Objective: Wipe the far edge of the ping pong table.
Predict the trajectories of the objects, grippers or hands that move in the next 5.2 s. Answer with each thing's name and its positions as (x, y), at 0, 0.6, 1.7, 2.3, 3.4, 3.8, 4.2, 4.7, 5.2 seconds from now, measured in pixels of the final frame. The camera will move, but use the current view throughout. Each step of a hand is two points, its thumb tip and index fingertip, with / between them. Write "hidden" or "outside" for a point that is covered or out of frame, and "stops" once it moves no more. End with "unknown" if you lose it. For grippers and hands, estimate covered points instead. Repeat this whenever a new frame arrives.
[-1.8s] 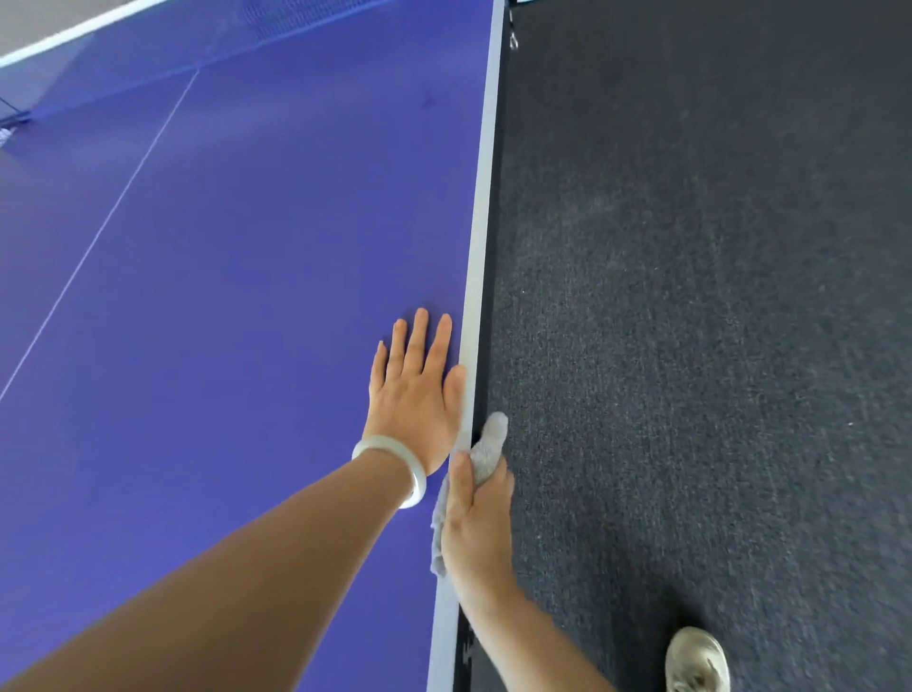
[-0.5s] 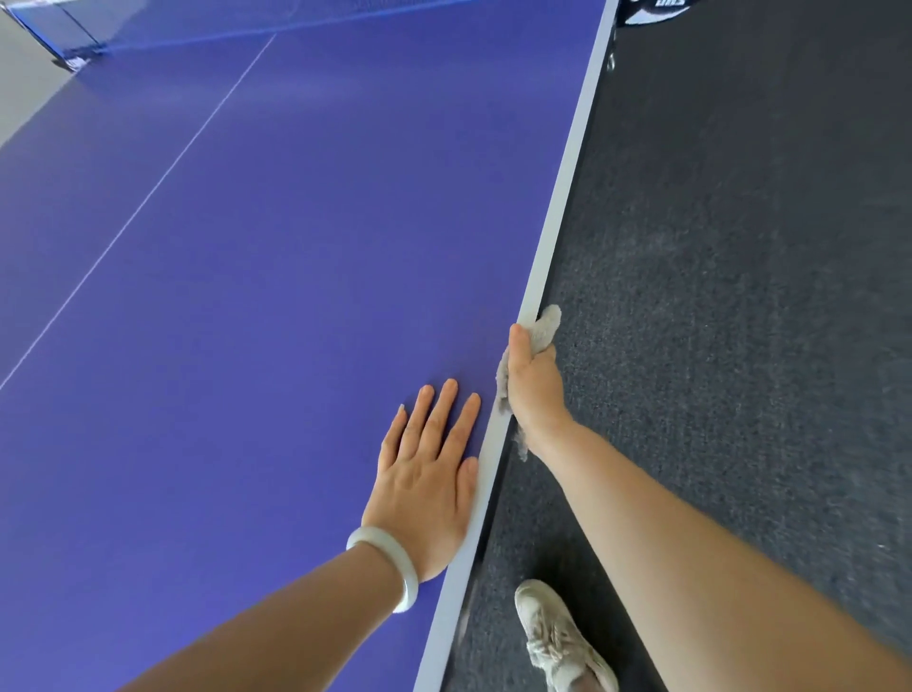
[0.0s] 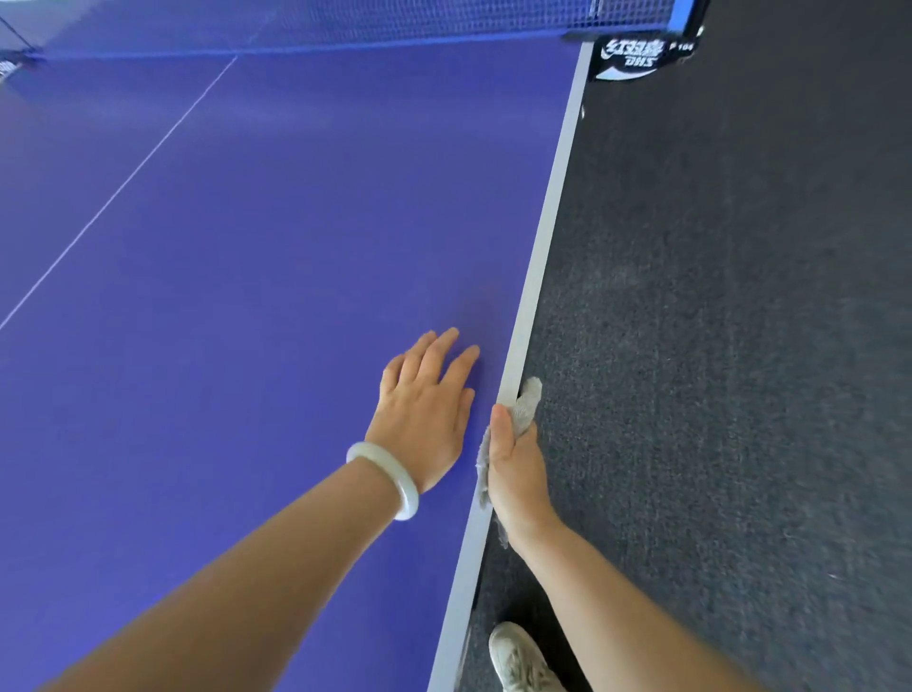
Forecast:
gray cleaning cloth: (510, 428) (524, 370) (542, 255) (549, 221) (558, 200) (568, 148) (570, 140) (579, 82) (581, 82)
left hand: (463, 386)/(467, 346) (502, 316)/(499, 275) (500, 321)/(495, 282) (514, 200)/(505, 179) (522, 195)/(507, 185) (525, 196)/(506, 200) (537, 129)/(527, 118) (555, 96)/(544, 81) (553, 97)/(545, 81)
right hand: (496, 406)/(486, 434) (511, 347)/(504, 344) (535, 230)/(525, 266) (543, 199)/(544, 224) (541, 182)/(544, 206) (564, 120)/(553, 157) (564, 121)/(550, 152) (577, 54)/(562, 86) (576, 60)/(571, 86)

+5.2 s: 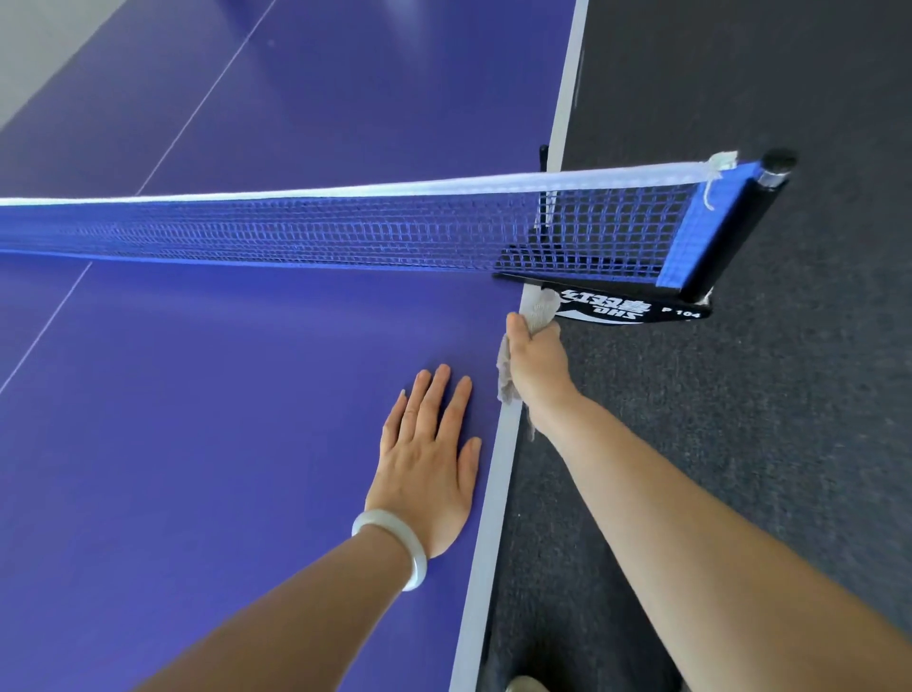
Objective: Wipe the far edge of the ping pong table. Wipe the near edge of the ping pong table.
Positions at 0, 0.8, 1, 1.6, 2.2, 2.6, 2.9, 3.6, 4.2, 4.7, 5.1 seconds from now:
gray cleaning cloth: (526, 338) (623, 542) (764, 506) outside (871, 68) (640, 157) (578, 222) (555, 186) (560, 151) (569, 102) (559, 145)
left hand: (468, 434)/(461, 377) (509, 443)/(497, 421) (729, 424)/(760, 463) outside outside (513, 133)/(508, 133) (514, 147)/(501, 121) (538, 122)/(534, 103) (532, 123)/(533, 101) stops
right hand: (514, 316)/(514, 335) (621, 449)/(613, 539) (752, 434)/(665, 435) outside (894, 4)/(851, 57) (643, 105)/(620, 134) (571, 212)/(554, 214) (538, 182)/(547, 173) (540, 136)/(566, 131) (567, 62)/(579, 86) (549, 123)/(572, 131)

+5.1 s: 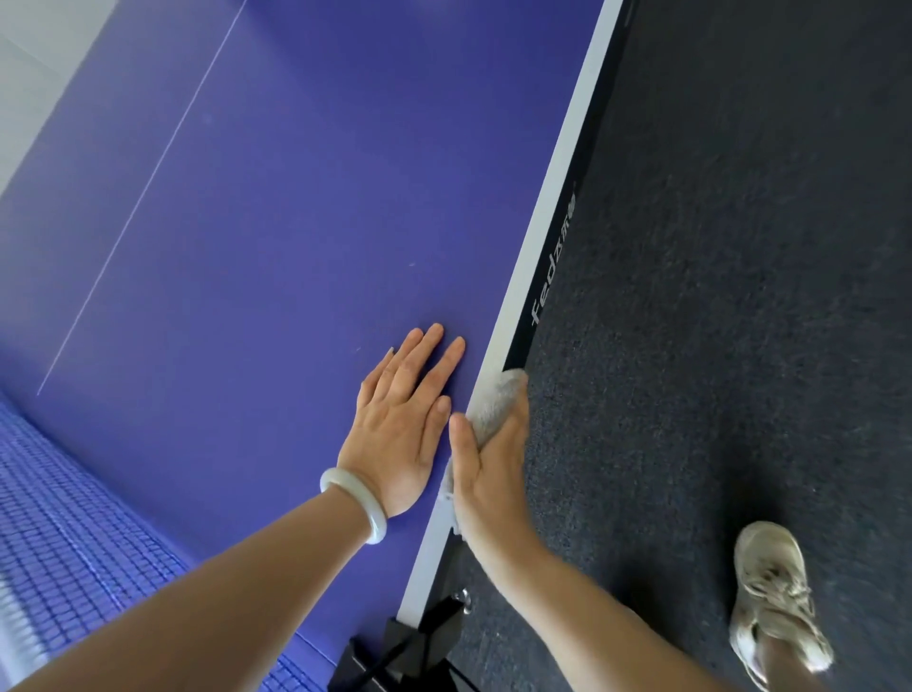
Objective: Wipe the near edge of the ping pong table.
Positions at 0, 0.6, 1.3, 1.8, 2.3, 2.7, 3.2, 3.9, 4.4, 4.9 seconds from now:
gray cleaning cloth: (479, 425) (485, 404) (469, 485) (474, 571) (519, 405) (539, 344) (519, 342) (568, 167) (571, 144) (566, 166)
left hand: (438, 394)/(452, 341) (438, 394)/(452, 342) (439, 392)/(452, 339) (438, 393)/(451, 341) (438, 395)/(451, 342) (444, 399)/(454, 347) (510, 218)/(513, 176) (511, 209)/(515, 162) stops
right hand: (456, 410)/(519, 371) (462, 404)/(529, 358) (436, 486)/(499, 437) (429, 637)/(434, 571) (482, 421)/(473, 388) (501, 357)/(491, 329) (528, 304)/(544, 275) (586, 132)/(605, 123) (595, 100)/(612, 107) (597, 117)/(594, 130)

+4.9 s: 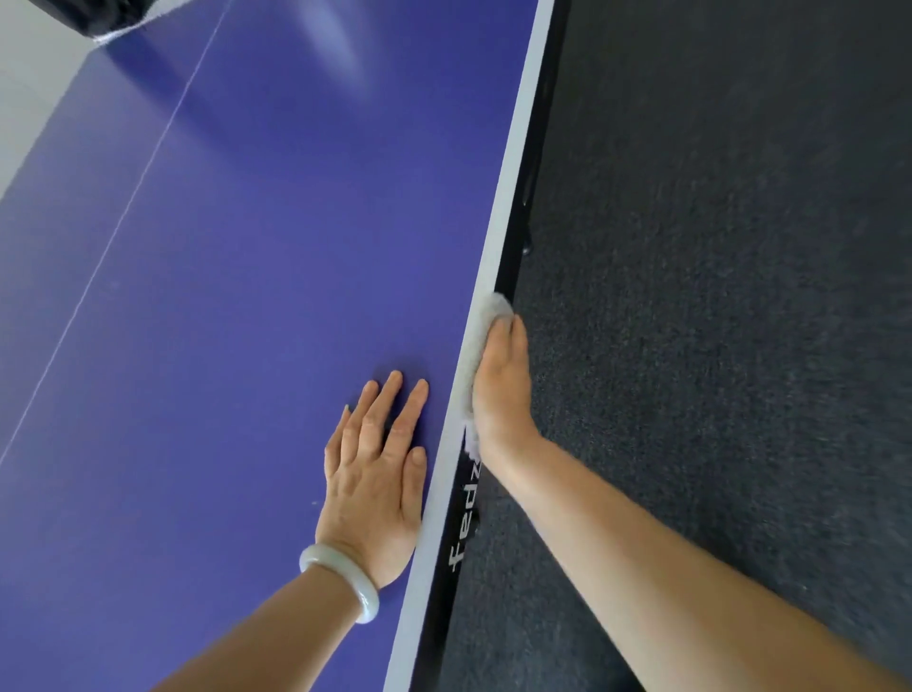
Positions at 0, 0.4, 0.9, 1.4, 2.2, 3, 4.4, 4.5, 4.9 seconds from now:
gray cleaning cloth: (480, 357) (467, 459) (466, 396) (507, 260) (514, 205) (525, 152) (511, 201) (518, 178) (535, 100)
left hand: (412, 444)/(417, 384) (412, 446)/(417, 386) (414, 450)/(417, 392) (418, 433)/(425, 398) (474, 184)/(475, 141) (472, 185)/(476, 143) (471, 194)/(471, 155) stops
right hand: (501, 317)/(507, 308) (487, 401)/(452, 406) (464, 353)/(492, 347) (485, 226)/(516, 241) (492, 167)/(531, 172) (505, 122)/(548, 108) (489, 171)/(529, 175) (498, 138)/(529, 148) (522, 57)/(548, 82)

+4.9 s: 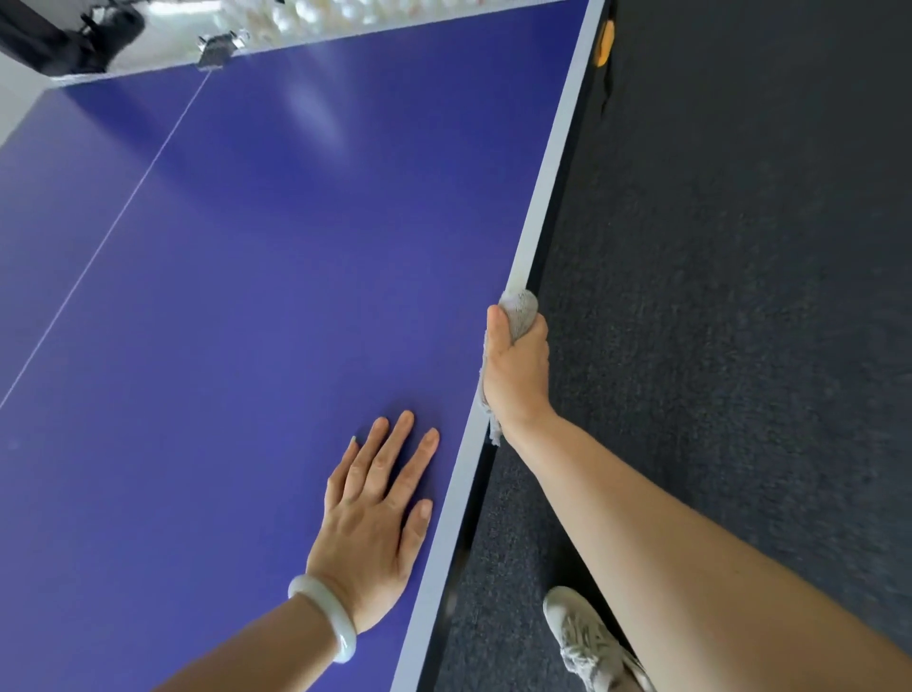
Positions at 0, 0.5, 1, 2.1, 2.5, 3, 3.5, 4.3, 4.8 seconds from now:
gray cleaning cloth: (507, 340) (508, 341) (510, 333) (534, 236) (534, 236) (556, 153) (556, 155) (584, 54) (588, 36)
left hand: (421, 491)/(428, 433) (449, 337)/(457, 298) (495, 240)/(495, 199) (494, 239)/(496, 199) (493, 242)/(496, 200) (496, 236)/(497, 196) (512, 123)/(513, 92) (522, 106)/(518, 82) (521, 110)/(517, 88)
right hand: (495, 307)/(525, 309) (496, 312)/(524, 308) (498, 294)/(518, 297) (513, 232)/(562, 198) (509, 238)/(561, 196) (545, 121)/(577, 122) (548, 121)/(582, 122) (564, 43)/(612, 10) (568, 32)/outside

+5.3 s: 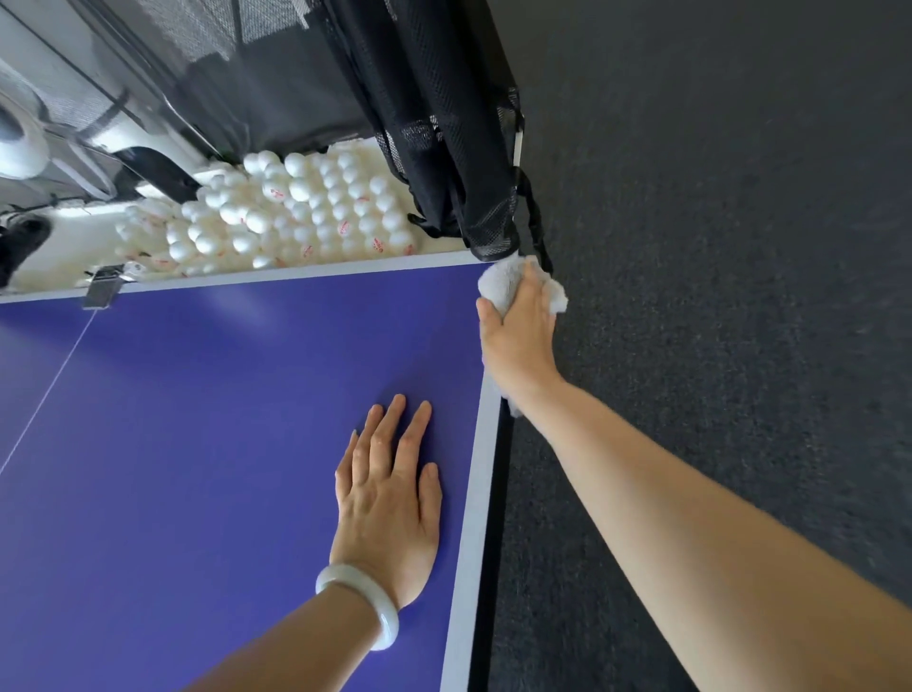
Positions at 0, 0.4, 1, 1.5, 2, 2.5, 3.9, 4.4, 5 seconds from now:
gray cleaning cloth: (513, 302) (496, 364) (499, 368) (498, 433) (486, 541) outside outside outside outside
left hand: (423, 464)/(420, 402) (422, 462)/(420, 403) (425, 462)/(420, 403) (422, 459)/(419, 404) (412, 496)/(417, 441) outside outside/(374, 686) outside outside
right hand: (481, 298)/(531, 256) (473, 354)/(522, 313) (464, 343)/(514, 345) (473, 411)/(508, 398) (457, 526)/(506, 476) outside/(483, 675) outside outside outside

